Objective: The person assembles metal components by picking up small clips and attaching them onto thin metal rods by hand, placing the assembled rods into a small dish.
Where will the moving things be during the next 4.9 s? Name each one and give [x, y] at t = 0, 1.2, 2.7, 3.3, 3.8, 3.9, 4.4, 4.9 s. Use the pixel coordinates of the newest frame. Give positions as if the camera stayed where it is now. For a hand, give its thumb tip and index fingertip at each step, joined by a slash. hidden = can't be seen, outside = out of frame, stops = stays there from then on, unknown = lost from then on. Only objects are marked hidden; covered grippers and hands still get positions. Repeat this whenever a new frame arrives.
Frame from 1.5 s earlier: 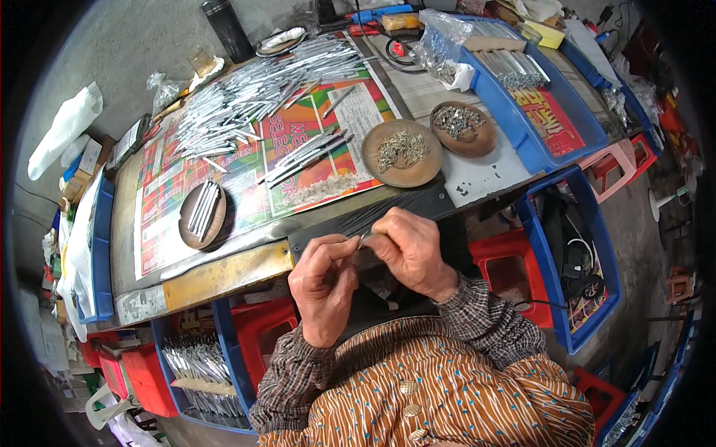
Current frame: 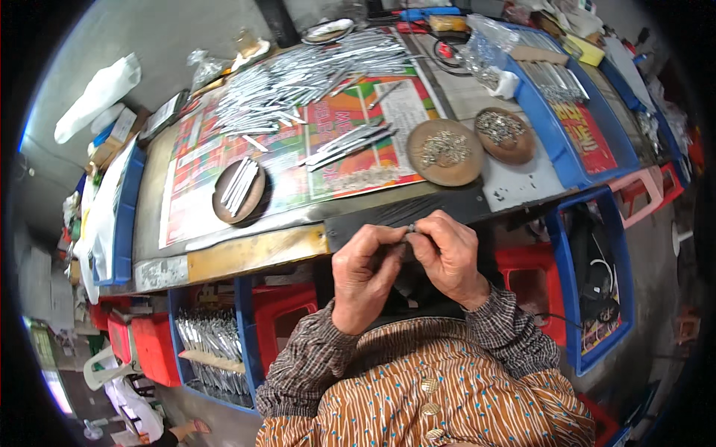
thin silver metal rod: [408, 230] [246, 170] hidden hidden hidden hidden hidden hidden
thin silver metal rod: hidden hidden [380, 138] [371, 144] [376, 209] [379, 216] [394, 233] [396, 235]
left hand: [393, 250]/[398, 236] [242, 180]/[245, 170] [371, 145]/[371, 136] [368, 154]/[365, 148] [369, 218]/[372, 206] [372, 225]/[376, 212] [384, 241]/[392, 227] [386, 244]/[395, 229]
right hand: [408, 234]/[420, 231] [425, 211]/[437, 207] [434, 194]/[437, 177] [438, 190]/[442, 179] [420, 213]/[426, 205] [414, 221]/[416, 215] [408, 233]/[408, 223] [406, 231]/[405, 227]

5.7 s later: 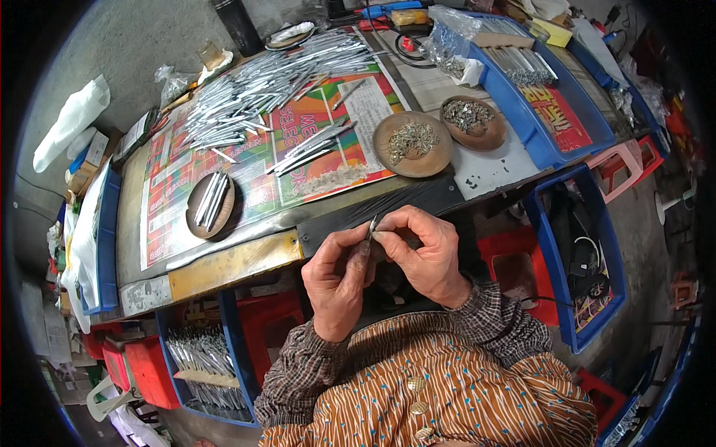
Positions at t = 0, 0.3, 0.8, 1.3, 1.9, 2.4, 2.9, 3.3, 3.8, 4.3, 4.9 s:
thin silver metal rod: [371, 231] [372, 232] [375, 230] [369, 215] [361, 215] [364, 225] [373, 231] [375, 232] [373, 234] [373, 236] [369, 231]
left hand: [366, 246]/[368, 228] [365, 242]/[369, 226] [370, 243]/[365, 220] [357, 228]/[365, 215] [351, 226]/[358, 210] [353, 237]/[358, 225] [364, 249]/[368, 229] [366, 248]/[367, 232] [365, 247]/[367, 232] [358, 249]/[365, 239] [363, 244]/[364, 230]
right hand: [377, 233]/[380, 227] [376, 226]/[377, 218] [380, 230]/[374, 222] [453, 167]/[459, 154] [460, 153]/[468, 135] [444, 176]/[448, 169] [382, 236]/[383, 225] [379, 239]/[383, 229] [379, 237]/[391, 217] [388, 239]/[396, 221] [379, 239]/[383, 222]

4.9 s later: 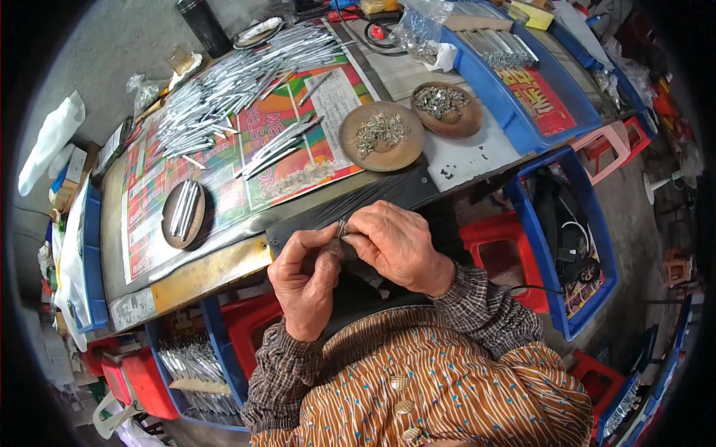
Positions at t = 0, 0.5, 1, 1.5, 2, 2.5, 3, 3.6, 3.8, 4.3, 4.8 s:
thin silver metal rod: [339, 231] [344, 231] [344, 229] [343, 228] [291, 242] [350, 197] [346, 228] [325, 233] [241, 220] [194, 190] [195, 187]
right hand: [350, 239]/[351, 221] [342, 254]/[346, 207] [358, 215]/[370, 178] [337, 233]/[351, 225] [370, 199]/[384, 194] [367, 201]/[378, 195] [349, 236]/[360, 219] [344, 239]/[354, 233] [352, 229]/[362, 222] [360, 217]/[368, 211] [364, 211]/[373, 205]

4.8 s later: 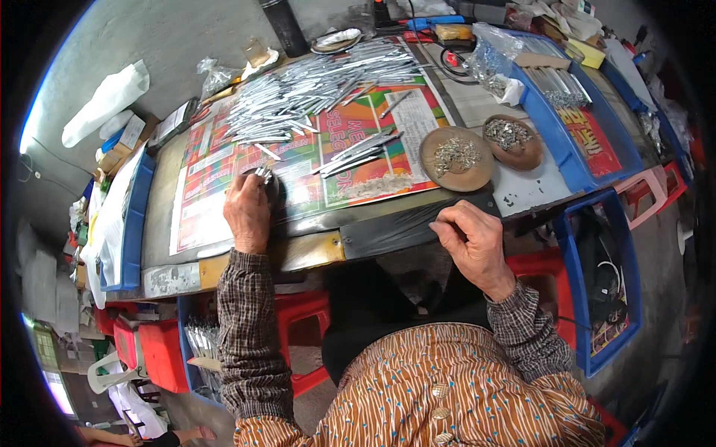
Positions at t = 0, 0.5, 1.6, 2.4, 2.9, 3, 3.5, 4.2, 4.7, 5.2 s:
thin silver metal rod: hidden hidden hidden [361, 170] [359, 172] [362, 177] [394, 225] [410, 239] stops
left hand: [259, 186]/[260, 182] [307, 202]/[308, 195] [335, 193]/[337, 184] [347, 174]/[346, 171] [352, 179]/[347, 177] [349, 187]/[349, 181] [386, 242]/[384, 231] [403, 260]/[402, 243] [401, 260]/[400, 241] [397, 257]/[404, 235]
right hand: [433, 225]/[443, 220] [454, 194]/[459, 180] [442, 198]/[442, 176] [444, 199]/[444, 179] [446, 195]/[449, 183] [446, 196]/[451, 185] [434, 226]/[438, 216] [423, 240]/[427, 229] [423, 242]/[427, 230] [420, 236]/[428, 221]

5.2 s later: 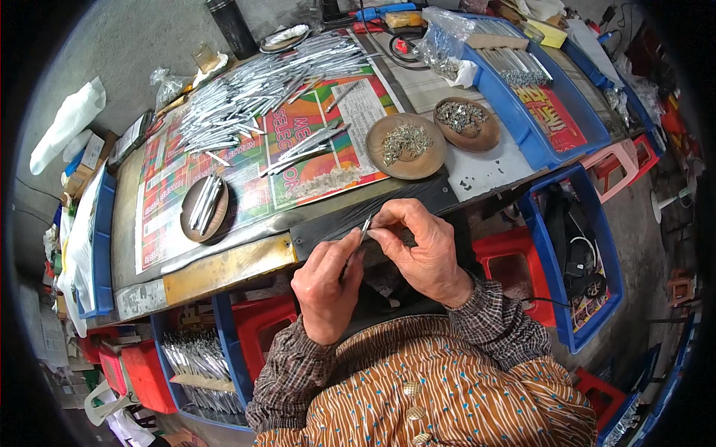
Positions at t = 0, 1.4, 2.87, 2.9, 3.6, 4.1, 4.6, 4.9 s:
thin silver metal rod: [364, 231] [363, 209] [351, 224] [351, 224] [353, 224] [361, 227] [365, 236] [366, 238]
left hand: [353, 253]/[356, 230] [348, 227]/[360, 208] [340, 234]/[344, 224] [341, 234]/[344, 224] [343, 234]/[347, 224] [354, 240]/[357, 228] [359, 250]/[358, 234] [359, 253]/[359, 239]
right hand: [373, 230]/[379, 213] [453, 152]/[460, 137] [480, 163]/[483, 159] [479, 169]/[482, 165] [466, 171]/[468, 167] [425, 206]/[428, 197] [374, 242]/[374, 232] [371, 247]/[372, 235]

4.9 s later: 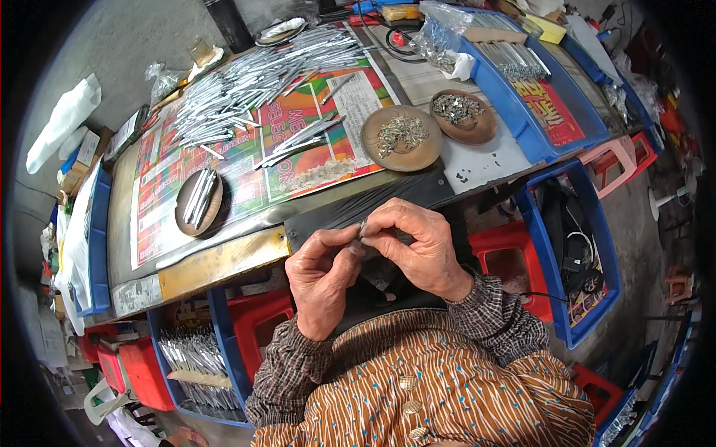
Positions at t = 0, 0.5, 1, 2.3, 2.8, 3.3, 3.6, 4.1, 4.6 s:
thin silver metal rod: [361, 230] [362, 232] [363, 231] [357, 232] [358, 230] [361, 225] [316, 233] [376, 194] [369, 219]
left hand: [354, 245]/[354, 231] [354, 246]/[356, 231] [348, 245]/[355, 234] [350, 250]/[352, 232] [347, 247]/[350, 231] [349, 245]/[349, 231] [300, 254]/[310, 236] [363, 217]/[370, 200] [356, 233]/[359, 221]
right hand: [367, 239]/[367, 227] [367, 236]/[375, 218] [374, 235]/[385, 213] [365, 227]/[381, 174] [354, 241]/[369, 211] [355, 227]/[371, 222] [391, 196]/[405, 198] [387, 200]/[399, 198] [369, 230]/[381, 214]

